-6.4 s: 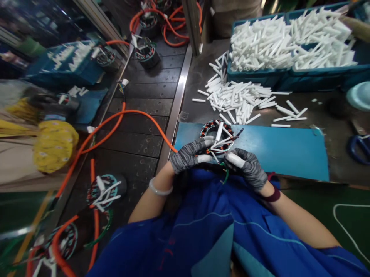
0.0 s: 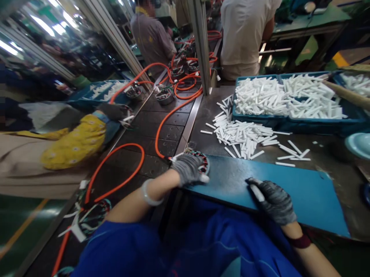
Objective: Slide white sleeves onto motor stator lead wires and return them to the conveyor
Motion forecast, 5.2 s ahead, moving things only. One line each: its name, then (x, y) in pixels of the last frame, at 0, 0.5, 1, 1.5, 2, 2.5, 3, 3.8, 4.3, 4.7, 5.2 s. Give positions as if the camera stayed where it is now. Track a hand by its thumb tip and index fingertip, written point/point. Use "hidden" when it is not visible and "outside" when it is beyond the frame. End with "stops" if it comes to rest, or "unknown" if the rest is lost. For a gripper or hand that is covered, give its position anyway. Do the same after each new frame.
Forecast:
motor stator with orange cable: (197, 165) (220, 176) (222, 179) (221, 179) (220, 178) (222, 178) (224, 178) (220, 174) stops
white insulating sleeve: hidden hidden hidden hidden hidden hidden hidden hidden hidden (288, 158) (250, 168)
left hand: (208, 179)/(202, 167) (191, 175)/(191, 162) (203, 170)/(203, 167) (221, 172)/(219, 164) (217, 177)/(215, 174) (222, 175)/(215, 171) (231, 178)/(224, 162) (215, 192)/(212, 173) (216, 184)/(216, 176) (220, 184)/(219, 176) (218, 185)/(223, 175)
right hand: (252, 186)/(249, 179) (230, 192)/(226, 182) (234, 163)/(226, 164) (232, 178)/(225, 167) (223, 175)/(218, 171) (230, 174)/(224, 168) (240, 177)/(241, 169) (230, 181)/(227, 168) (235, 171)/(231, 174) (276, 161)/(276, 159) (249, 170)/(246, 166)

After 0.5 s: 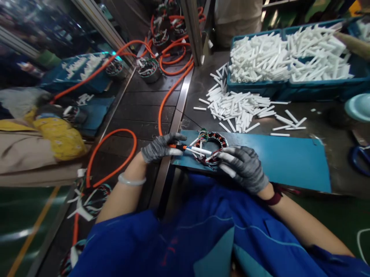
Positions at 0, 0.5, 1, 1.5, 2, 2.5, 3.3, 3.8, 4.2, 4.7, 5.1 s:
white insulating sleeve: hidden hidden hidden hidden hidden hidden hidden hidden (282, 128) (243, 141) (228, 146)
left hand: (184, 152)/(184, 141) (195, 146)/(196, 143) (213, 146)/(212, 140) (211, 152)/(209, 150) (215, 149)/(208, 147) (224, 151)/(217, 137) (208, 165)/(204, 147) (209, 159)/(210, 152) (214, 158)/(213, 151) (211, 159)/(216, 150) (211, 159)/(218, 151)
right hand: (223, 164)/(218, 155) (226, 135)/(219, 138) (224, 151)/(218, 142) (215, 148)/(211, 146) (222, 147)/(217, 143) (232, 149)/(234, 143) (222, 154)/(219, 143) (228, 144)/(225, 148) (270, 132)/(270, 131) (241, 142)/(239, 139) (230, 140)/(238, 154)

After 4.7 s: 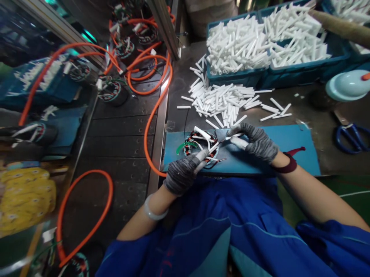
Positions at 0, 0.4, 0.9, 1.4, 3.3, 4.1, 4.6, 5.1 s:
motor stator with orange cable: (200, 148) (201, 149) (201, 149) (200, 148) (186, 153) (69, 247) stops
motor stator with orange cable: (111, 91) (111, 91) (111, 91) (111, 91) (111, 91) (111, 91) (88, 118) (84, 151)
white insulating sleeve: (232, 137) (218, 145) (224, 142) (223, 141) (209, 139) hidden hidden hidden
white insulating sleeve: hidden hidden hidden (245, 145) (213, 156) hidden hidden hidden
left hand: (202, 161)/(207, 150) (202, 161)/(209, 150) (206, 163)/(208, 148) (209, 164)/(211, 155) (198, 166)/(199, 143) (130, 139)/(112, 131) (130, 126)/(117, 120) (141, 145)/(137, 141)
right hand: (230, 139)/(228, 136) (218, 139)/(229, 152) (234, 129)/(233, 131) (246, 144)/(244, 139) (240, 152)/(238, 148) stops

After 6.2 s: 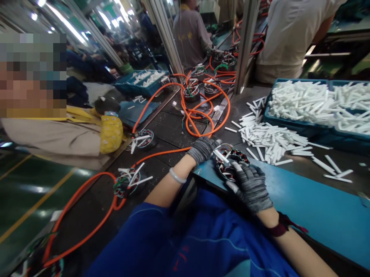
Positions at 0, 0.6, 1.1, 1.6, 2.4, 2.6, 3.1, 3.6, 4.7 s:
motor stator with orange cable: (230, 162) (231, 173) (234, 168) (233, 169) (233, 170) (234, 170) (233, 170) (238, 164) (243, 164)
left hand: (211, 149)/(218, 142) (224, 167)/(233, 152) (228, 175)/(233, 164) (229, 170)/(227, 167) unknown
right hand: (227, 178)/(231, 163) (253, 172)/(248, 162) (254, 175)/(248, 167) (241, 180)/(233, 165) (229, 168)/(229, 168) (237, 166)/(231, 158) (237, 192)/(231, 188) (241, 175)/(242, 164) (323, 166)/(329, 167)

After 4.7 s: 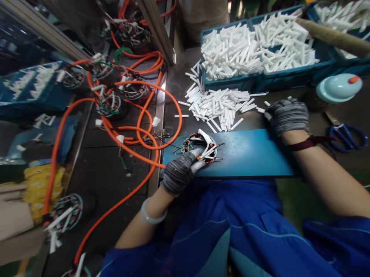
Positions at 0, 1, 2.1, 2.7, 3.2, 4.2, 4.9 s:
motor stator with orange cable: (199, 149) (200, 145) (201, 149) (199, 153) (187, 161) (161, 185) (86, 206)
white insulating sleeve: (261, 111) (217, 149) (222, 145) (222, 146) (222, 146) (191, 148) hidden
white insulating sleeve: hidden hidden (246, 151) (223, 162) (211, 162) (191, 161) hidden
left hand: (201, 161)/(201, 150) (201, 161)/(206, 152) (205, 166)/(207, 157) (205, 167)/(208, 156) (208, 161)/(212, 154) (188, 185)/(179, 170) (114, 203)/(89, 201)
right hand: (266, 112)/(271, 111) (217, 141)/(227, 162) (248, 147)/(246, 142) (226, 164)/(223, 158) unknown

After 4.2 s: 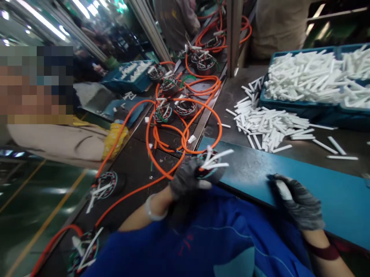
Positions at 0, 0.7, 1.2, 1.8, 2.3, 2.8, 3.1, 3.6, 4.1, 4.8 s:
motor stator with orange cable: (208, 168) (139, 161) (115, 190) stops
motor stator with orange cable: (185, 107) (185, 107) (185, 107) (185, 107) (180, 116) (208, 137) (240, 162) (244, 166) (247, 167) (246, 171)
left hand: (210, 185)/(207, 168) (147, 170)/(135, 160) (222, 143)/(217, 132) (141, 143)/(137, 133) (188, 126)/(187, 115) unknown
right hand: (278, 184)/(273, 177) (276, 185)/(270, 177) (272, 184)/(268, 176) (270, 184)/(265, 176) (271, 183)/(266, 176) (248, 177)/(242, 169) (233, 176)/(233, 162) (248, 158)/(240, 150) (268, 170)/(268, 160) (267, 163)/(263, 177)

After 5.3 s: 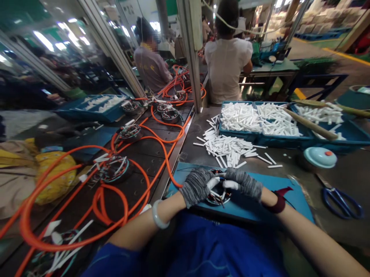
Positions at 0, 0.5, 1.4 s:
motor stator with orange cable: (218, 189) (216, 188) (215, 178)
right hand: (224, 183)/(216, 181) (221, 180)/(214, 180) (225, 188)/(226, 186)

